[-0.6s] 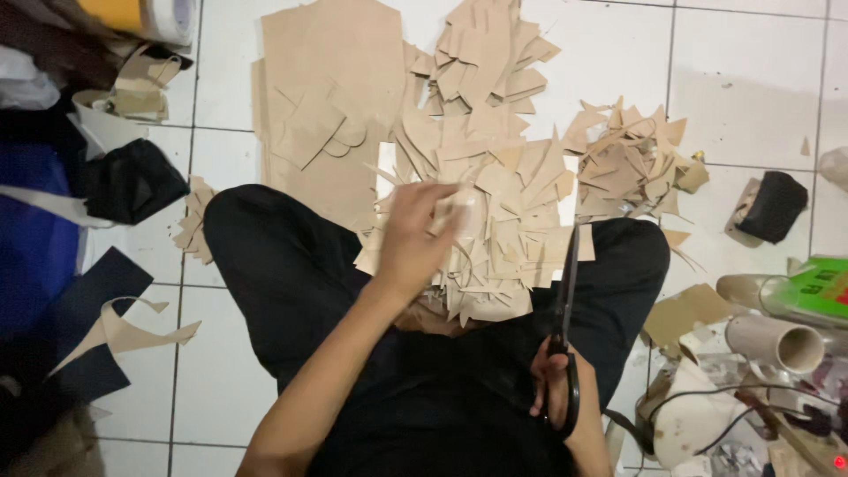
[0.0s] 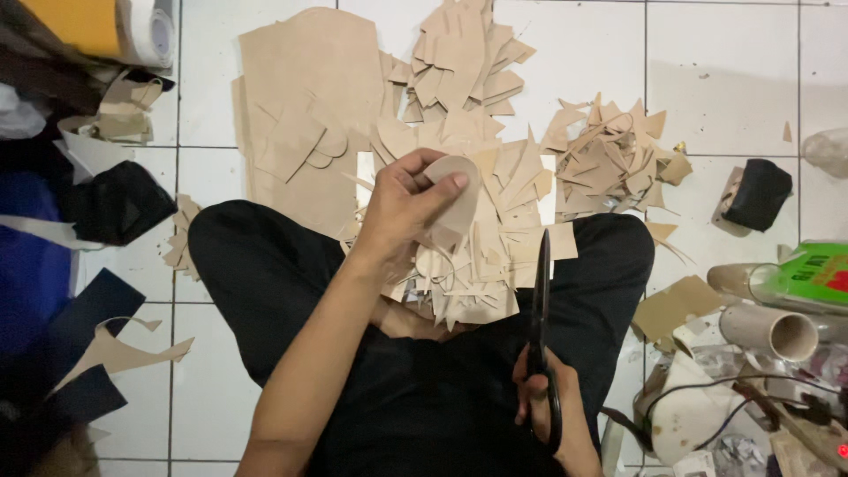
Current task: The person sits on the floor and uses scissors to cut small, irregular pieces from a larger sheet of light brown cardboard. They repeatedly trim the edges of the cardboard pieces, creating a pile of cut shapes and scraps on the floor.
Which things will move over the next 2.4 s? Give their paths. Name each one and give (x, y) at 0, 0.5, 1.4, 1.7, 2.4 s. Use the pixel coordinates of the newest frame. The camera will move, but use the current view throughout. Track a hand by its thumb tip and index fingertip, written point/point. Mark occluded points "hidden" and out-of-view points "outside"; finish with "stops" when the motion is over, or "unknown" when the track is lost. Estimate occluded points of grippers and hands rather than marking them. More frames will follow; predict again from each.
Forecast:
black-handled scissors: (541, 344) (522, 354) (574, 332) (631, 267) (550, 337)
small rounded light brown cardboard piece: (450, 199) (477, 276) (491, 287) (505, 285) (440, 218)
left hand: (464, 180)/(460, 169) (498, 258)/(439, 263) (515, 268)/(498, 271) (510, 268)/(486, 298) (466, 228)/(455, 191)
right hand: (538, 377)/(516, 382) (534, 402)/(503, 380) (568, 364)/(518, 346) (535, 298)/(550, 281) (538, 357)/(505, 328)

